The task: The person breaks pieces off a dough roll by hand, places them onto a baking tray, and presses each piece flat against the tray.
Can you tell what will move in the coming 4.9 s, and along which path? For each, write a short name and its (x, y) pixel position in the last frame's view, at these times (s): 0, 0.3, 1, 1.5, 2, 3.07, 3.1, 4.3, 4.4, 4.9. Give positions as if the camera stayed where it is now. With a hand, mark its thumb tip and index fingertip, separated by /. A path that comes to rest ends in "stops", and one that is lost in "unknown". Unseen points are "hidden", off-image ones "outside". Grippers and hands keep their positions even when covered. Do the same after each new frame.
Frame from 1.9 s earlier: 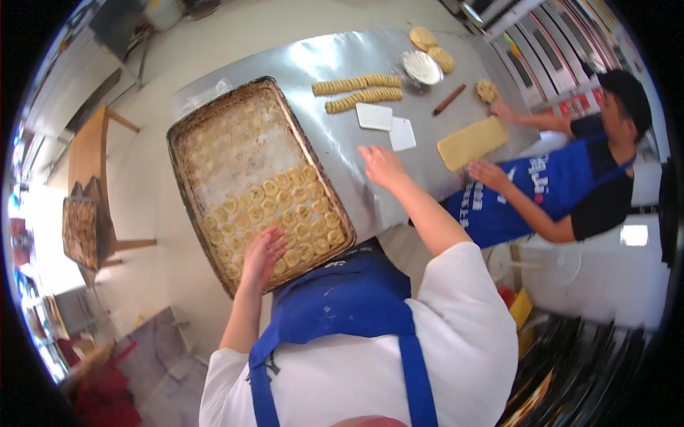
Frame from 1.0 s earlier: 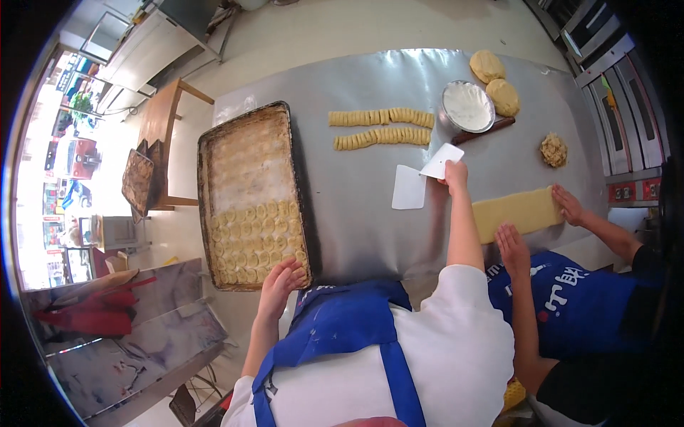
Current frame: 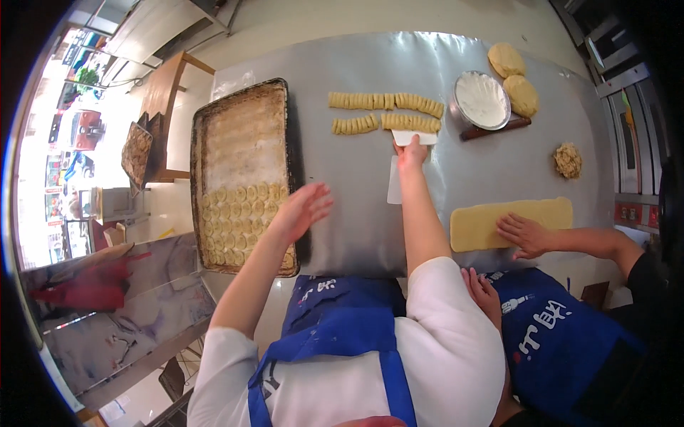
white plastic dough scraper: (415, 136) (412, 137) (325, 198) (371, 176) stops
sliced dough roll section: (411, 123) (408, 123) (323, 192) (284, 261) (295, 259) (211, 261) (207, 263) (167, 230) (162, 228) (161, 233)
round dough slice: hidden hidden hidden hidden hidden (235, 249) (232, 251) (209, 187) stops
left hand: (313, 186)/(322, 184) (380, 117)/(373, 118) (297, 175)/(340, 175) (255, 241)/(304, 247) (265, 239)/(314, 246) (203, 239)/(238, 239) (199, 240)/(233, 240) (168, 209)/(196, 216) (165, 206)/(192, 215) unknown
right hand: (417, 134)/(415, 134) (411, 135)/(418, 127) (338, 211)/(325, 192) (457, 93)/(476, 81) (489, 75)/(503, 69) (242, 258)/(241, 238) (236, 261)/(236, 241) (212, 191)/(215, 180) (216, 190)/(218, 180) (222, 170)/(228, 159)

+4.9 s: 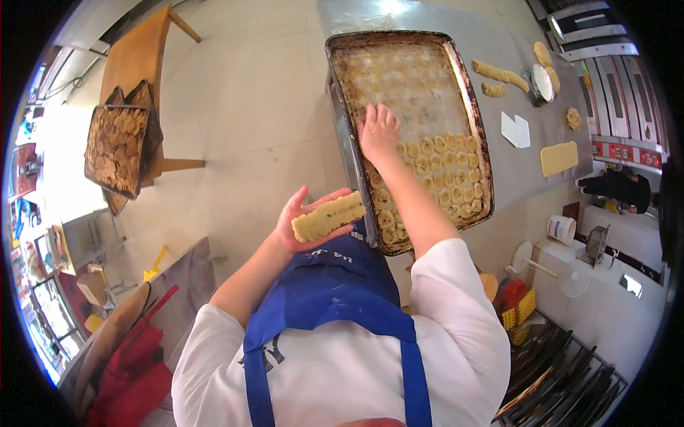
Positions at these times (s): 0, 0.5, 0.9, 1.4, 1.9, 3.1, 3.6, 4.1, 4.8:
sliced dough roll section: (356, 220) (350, 231) (357, 215) (371, 199) (366, 191) (357, 185) (370, 191) (367, 185) (379, 210)
round dough slice: hidden hidden hidden (408, 188) (386, 135) stops
round dough slice: hidden hidden hidden hidden hidden hidden (403, 176) (399, 129) (399, 130)
right hand: (364, 120)/(372, 105) (348, 109)/(360, 88) (367, 126)/(362, 119) (405, 194)/(396, 181) (384, 140)/(382, 134) (387, 156)/(373, 145) (399, 183)/(391, 174) (395, 137)/(391, 126) (383, 101)/(394, 84)

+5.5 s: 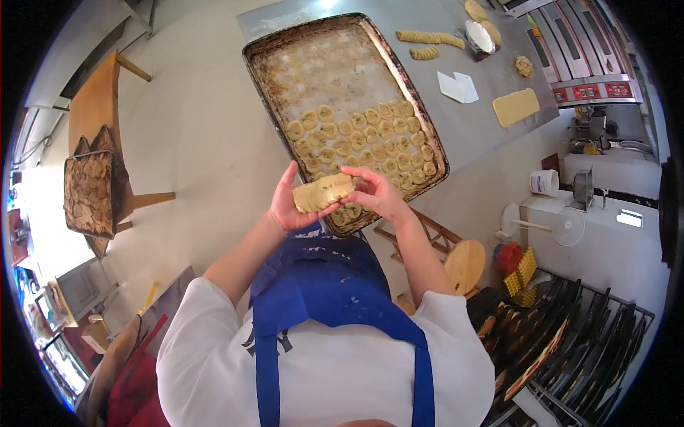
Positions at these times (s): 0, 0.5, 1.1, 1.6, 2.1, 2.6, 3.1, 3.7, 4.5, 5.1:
sliced dough roll section: (323, 192) (346, 184) (354, 188) (349, 184) (354, 177) (351, 183) (360, 182) (362, 187) (367, 184) (362, 172)
round dough slice: hidden (376, 167) (341, 113) stops
round dough slice: hidden hidden hidden hidden hidden hidden (375, 158) (352, 107) stops
left hand: (291, 161)/(338, 176) (312, 154)/(358, 163) (315, 180)/(349, 167) (308, 181)/(345, 164) (315, 177)/(351, 160) (316, 177)/(352, 162) (331, 173)/(359, 163) (339, 177)/(359, 171) (336, 179)/(361, 167) (333, 167)/(361, 156)
right hand: (349, 196)/(342, 171) (370, 173)/(363, 166) (339, 122)/(334, 114) (324, 98)/(320, 83) (328, 104)/(321, 95) (368, 165)/(354, 160) (375, 161)/(365, 159) (351, 113)/(346, 107) (334, 89)/(334, 70) (377, 158)/(362, 148)

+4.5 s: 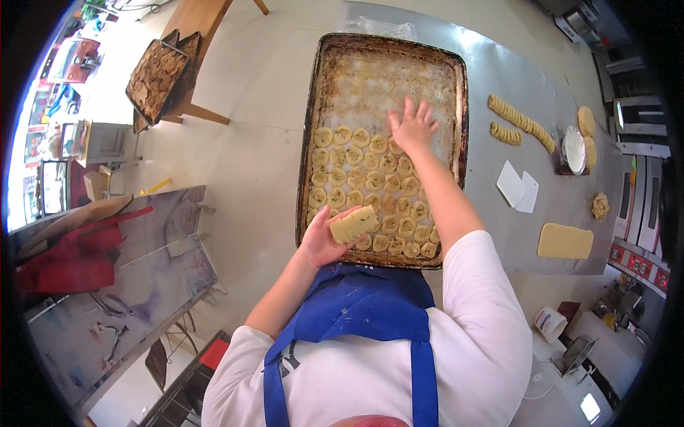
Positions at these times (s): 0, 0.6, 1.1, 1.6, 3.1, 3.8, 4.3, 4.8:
sliced dough roll section: (354, 224) (360, 210) (365, 217) (364, 220) (379, 214) (371, 218) (376, 219) (366, 210)
round dough slice: hidden hidden (388, 208) (409, 145) stops
round dough slice: hidden hidden hidden hidden (402, 208) (423, 147) hidden hidden
left hand: (327, 203)/(361, 206) (335, 189)/(370, 196) (350, 196)/(374, 199) (351, 203)/(369, 204) (365, 194)/(387, 200) (362, 203)/(377, 204) (360, 202)/(382, 203) (358, 198)/(374, 197)
right hand: (393, 116)/(405, 98) (380, 207)/(375, 189) (385, 211)/(381, 200) (408, 151)/(408, 140) (399, 216)/(393, 201) (422, 155)/(423, 142) (422, 127)/(427, 109) (402, 144)/(403, 134)

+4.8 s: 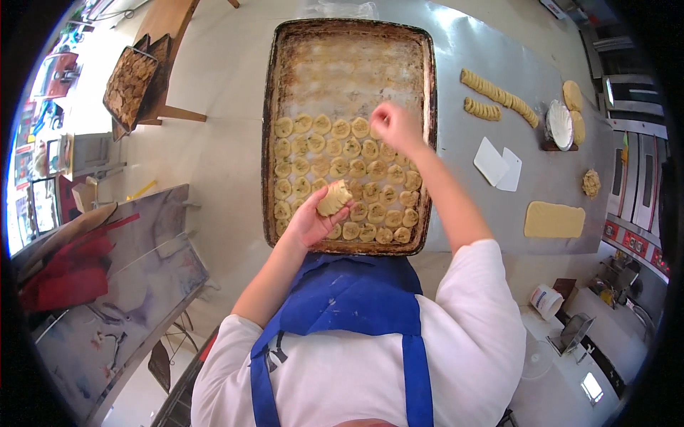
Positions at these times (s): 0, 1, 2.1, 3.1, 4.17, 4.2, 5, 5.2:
sliced dough roll section: (333, 199) (310, 199) (304, 215) (314, 222) (262, 184) (264, 181) (264, 72) (292, 52)
large worn metal baking tray: (351, 135) (351, 135) (351, 135) (351, 135) (351, 135) (351, 135) (355, 161) (363, 167)
round dough slice: (283, 127) (283, 127) (283, 127) (283, 127) (283, 127) (283, 127) (293, 175) (302, 183)
round dough slice: (302, 124) (302, 124) (302, 124) (302, 124) (302, 124) (302, 124) (311, 169) (320, 176)
round dough slice: (322, 124) (322, 124) (322, 124) (322, 124) (322, 124) (322, 124) (329, 165) (337, 173)
round dough slice: (341, 128) (341, 128) (341, 128) (341, 128) (341, 128) (341, 128) (349, 167) (358, 174)
round dough slice: (360, 127) (360, 127) (360, 127) (360, 127) (360, 127) (360, 127) (367, 161) (375, 168)
round dough slice: (379, 128) (379, 128) (379, 128) (379, 128) (379, 128) (379, 128) (387, 157) (393, 164)
round dough slice: hidden (332, 103) (332, 105) (395, 134) (395, 134) (395, 134) (400, 157) (407, 164)
round dough slice: hidden hidden hidden (413, 139) (414, 146) (414, 146) (416, 164) (423, 169)
left hand: (324, 187)/(342, 184) (304, 189)/(313, 186) (286, 199)/(313, 200) (294, 209)/(322, 204) (259, 174)/(274, 166) (260, 170)/(276, 163) (272, 81)/(282, 72) (300, 59)/(305, 52)
right hand: (369, 128)/(370, 117) (338, 111)/(336, 101) (336, 75)/(353, 65) (415, 141)/(409, 125) (346, 237)/(353, 235) (327, 239)/(336, 236) (352, 262)/(357, 269) (402, 278)/(387, 277)

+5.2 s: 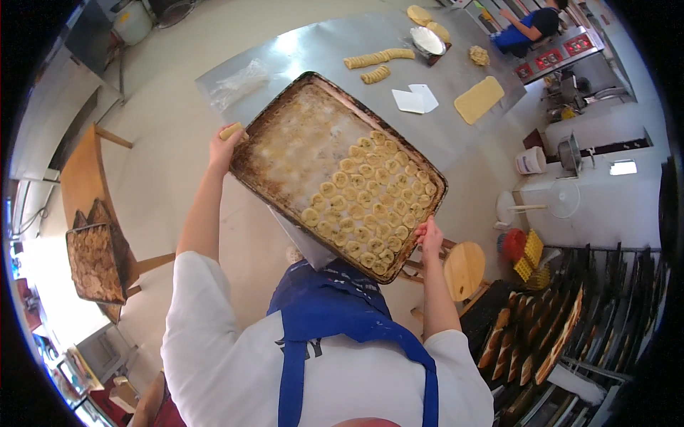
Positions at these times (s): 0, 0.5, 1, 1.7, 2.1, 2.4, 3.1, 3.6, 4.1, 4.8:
sliced dough roll section: (230, 131) (225, 207) (333, 310) (394, 213) (367, 235) (330, 246) (270, 240) (271, 249) (277, 251) (287, 245)
large worn metal baking tray: (338, 175) (336, 190) (313, 201) (321, 167) stops
round dough slice: (310, 217) (333, 248) (368, 214) (368, 138) stops
round dough slice: (317, 202) (332, 231) (353, 213) (357, 146) stops
round dough slice: (327, 190) (335, 215) (337, 209) (344, 153) stops
round dough slice: (341, 179) (341, 198) (323, 201) (329, 157) stops
round dough slice: (348, 165) (341, 182) (308, 200) (317, 166) stops
round dough slice: (357, 153) (343, 165) (292, 197) (303, 175) stops
round dough slice: (366, 144) (346, 151) (278, 191) (290, 182) stops
round dough slice: (378, 138) (354, 139) (265, 181) (272, 186) stops
round dough slice: hidden hidden hidden hidden (378, 228) (338, 242) (285, 205) (283, 188) (283, 194) (282, 202)
left hand: (241, 131)/(238, 126) (235, 206)/(233, 200) (326, 308)/(318, 303) (391, 208)/(389, 200) (362, 228)/(366, 222) (329, 238)/(336, 235) (277, 242)/(275, 235) (268, 246)/(274, 239) (262, 249)/(274, 239) (290, 246)/(292, 236)
right hand: (428, 217)/(419, 227) (442, 179)/(430, 194) (316, 108)/(327, 115) (403, 209)/(390, 198) (381, 230)/(367, 217) (342, 245)/(335, 230) (292, 210)/(288, 199) (282, 194)/(281, 179) (276, 173)/(282, 151) (298, 249)/(289, 232)

